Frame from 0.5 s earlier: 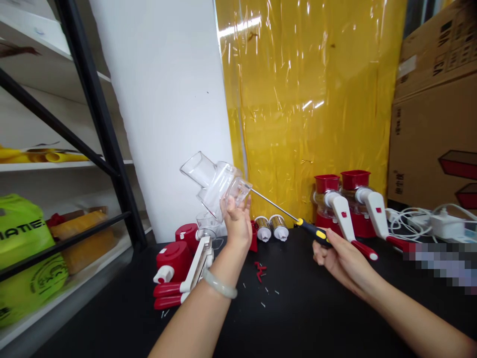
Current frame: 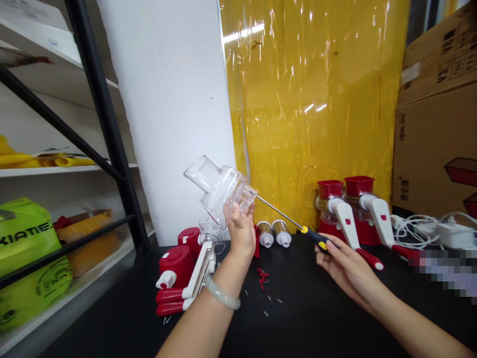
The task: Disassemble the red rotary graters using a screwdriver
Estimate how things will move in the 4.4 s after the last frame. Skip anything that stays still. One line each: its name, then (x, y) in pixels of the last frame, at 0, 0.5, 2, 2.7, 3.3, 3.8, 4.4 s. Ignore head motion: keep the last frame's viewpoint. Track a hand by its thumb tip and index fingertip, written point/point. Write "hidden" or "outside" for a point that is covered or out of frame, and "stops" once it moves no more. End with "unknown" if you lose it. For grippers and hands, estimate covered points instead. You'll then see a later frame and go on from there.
clear plastic grater housing: (223, 190) (221, 195) (234, 190) (249, 229) (257, 274) (245, 271) (244, 269)
black and yellow screwdriver: (304, 230) (306, 231) (317, 225) (334, 229) (349, 251) (348, 260) (349, 261)
left hand: (235, 200)/(236, 194) (231, 201)/(232, 196) (268, 208)/(229, 186) (220, 228)/(243, 229) (232, 271)/(239, 245) (225, 278)/(227, 257) (223, 277)/(223, 261)
right hand: (326, 242)/(318, 238) (324, 248)/(326, 236) (334, 233)/(330, 229) (354, 233)/(350, 226) (368, 251)/(363, 239) (368, 237)/(358, 245) (362, 236)/(358, 250)

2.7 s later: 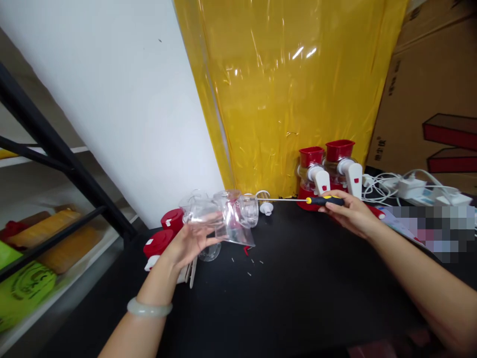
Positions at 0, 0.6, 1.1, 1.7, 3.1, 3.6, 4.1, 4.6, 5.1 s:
clear plastic grater housing: (224, 216) (236, 253) (225, 252) (223, 251) (223, 251) (214, 234) (239, 177) (259, 168) (263, 164)
black and yellow screwdriver: (309, 201) (320, 219) (319, 226) (319, 228) (320, 226) (310, 223) (284, 239) stops
left hand: (191, 222)/(218, 215) (211, 258)/(219, 228) (205, 264)/(206, 243) (202, 264)/(202, 248) (203, 269)/(202, 246) (192, 244)/(193, 223) (215, 165)/(227, 146) (260, 126)/(258, 115) (264, 143)/(270, 129)
right hand: (325, 205)/(323, 197) (336, 219)/(333, 207) (337, 207)/(328, 213) (333, 207)/(327, 218) (332, 213)/(332, 212) (326, 215)/(315, 213) (290, 263)/(286, 249) (294, 256)/(279, 238) (290, 257)/(281, 234)

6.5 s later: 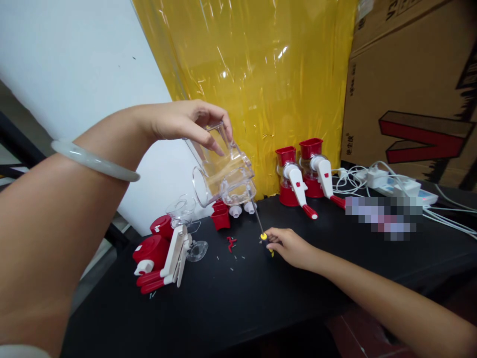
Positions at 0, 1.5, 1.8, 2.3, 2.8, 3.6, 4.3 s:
clear plastic grater housing: (224, 172) (223, 173) (222, 172) (222, 171) (220, 173) (224, 170) (234, 169)
left hand: (221, 151)/(230, 143) (227, 155)/(232, 145) (225, 157)/(232, 146) (226, 157)/(232, 147) (223, 155)/(232, 147) (225, 154)/(235, 148) (219, 110)/(219, 96)
right hand: (268, 247)/(262, 244) (267, 248)/(259, 229) (265, 249)/(261, 229) (267, 249)/(259, 228) (264, 253)/(261, 227) (261, 234)/(262, 204) (249, 189)/(248, 174)

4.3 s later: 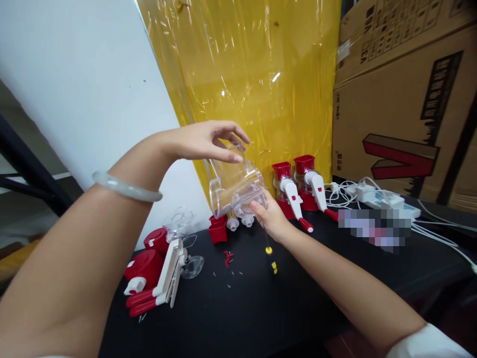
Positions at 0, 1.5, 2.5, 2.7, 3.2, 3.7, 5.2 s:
clear plastic grater housing: (236, 183) (234, 178) (219, 189) (221, 193) (222, 192) (213, 189) (183, 186)
black and yellow screwdriver: (268, 251) (265, 249) (248, 205) (249, 206) (250, 206) (258, 203) (246, 239)
left hand: (224, 132)/(224, 119) (240, 199)/(234, 187) (229, 201)/(219, 196) (229, 202)/(220, 197) (232, 202)/(220, 200) (233, 202)/(219, 202) (196, 191)/(198, 189)
right hand: (249, 203)/(248, 188) (268, 264)/(266, 262) (240, 216)/(239, 198) unknown

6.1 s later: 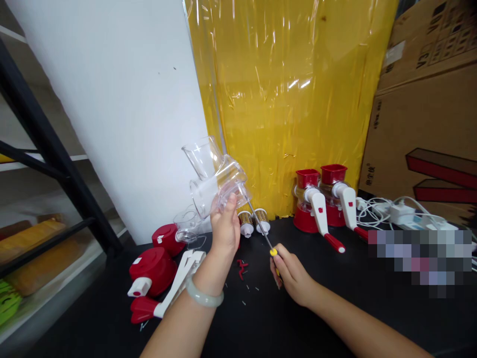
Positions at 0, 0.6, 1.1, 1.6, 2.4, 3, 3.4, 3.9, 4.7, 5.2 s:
clear plastic grater housing: (215, 179) (218, 179) (220, 179) (235, 182) (241, 185) stops
left hand: (233, 194)/(230, 185) (236, 195)/(233, 186) (238, 197)/(231, 187) (251, 206)/(240, 191) (254, 210)/(243, 192) stops
right hand: (273, 256)/(276, 270) (273, 257)/(273, 269) (272, 256)/(271, 266) (267, 257)/(266, 262) (268, 268)/(266, 238) (271, 262)/(265, 243) (272, 263)/(267, 243) (270, 264)/(266, 236) (268, 263)/(263, 238) (267, 268)/(267, 240)

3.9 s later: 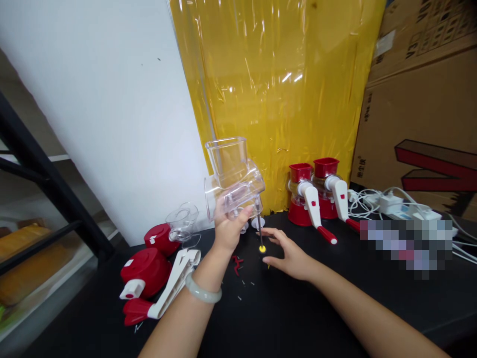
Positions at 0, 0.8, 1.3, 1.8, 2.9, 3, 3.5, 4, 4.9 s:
clear plastic grater housing: (233, 180) (234, 181) (234, 181) (232, 182) (242, 224) (245, 225) (224, 229) (230, 232) (244, 222)
black and yellow screwdriver: (262, 249) (263, 248) (265, 248) (267, 248) (291, 238) (279, 248) (307, 249) (303, 257) (311, 268)
left hand: (248, 207)/(236, 190) (249, 207)/(236, 189) (249, 208)/(236, 190) (247, 201)/(237, 188) (257, 236)/(244, 227) (259, 239)/(244, 228) (235, 242)/(228, 234) (243, 250)/(233, 238) (253, 241)/(241, 229)
right hand: (264, 259)/(259, 232) (262, 259)/(257, 234) (261, 263)/(261, 235) (260, 258)/(259, 255) (269, 238)/(265, 227) (267, 240)/(263, 229) (298, 253)/(297, 252) (300, 261)/(299, 255) (266, 223)/(251, 219)

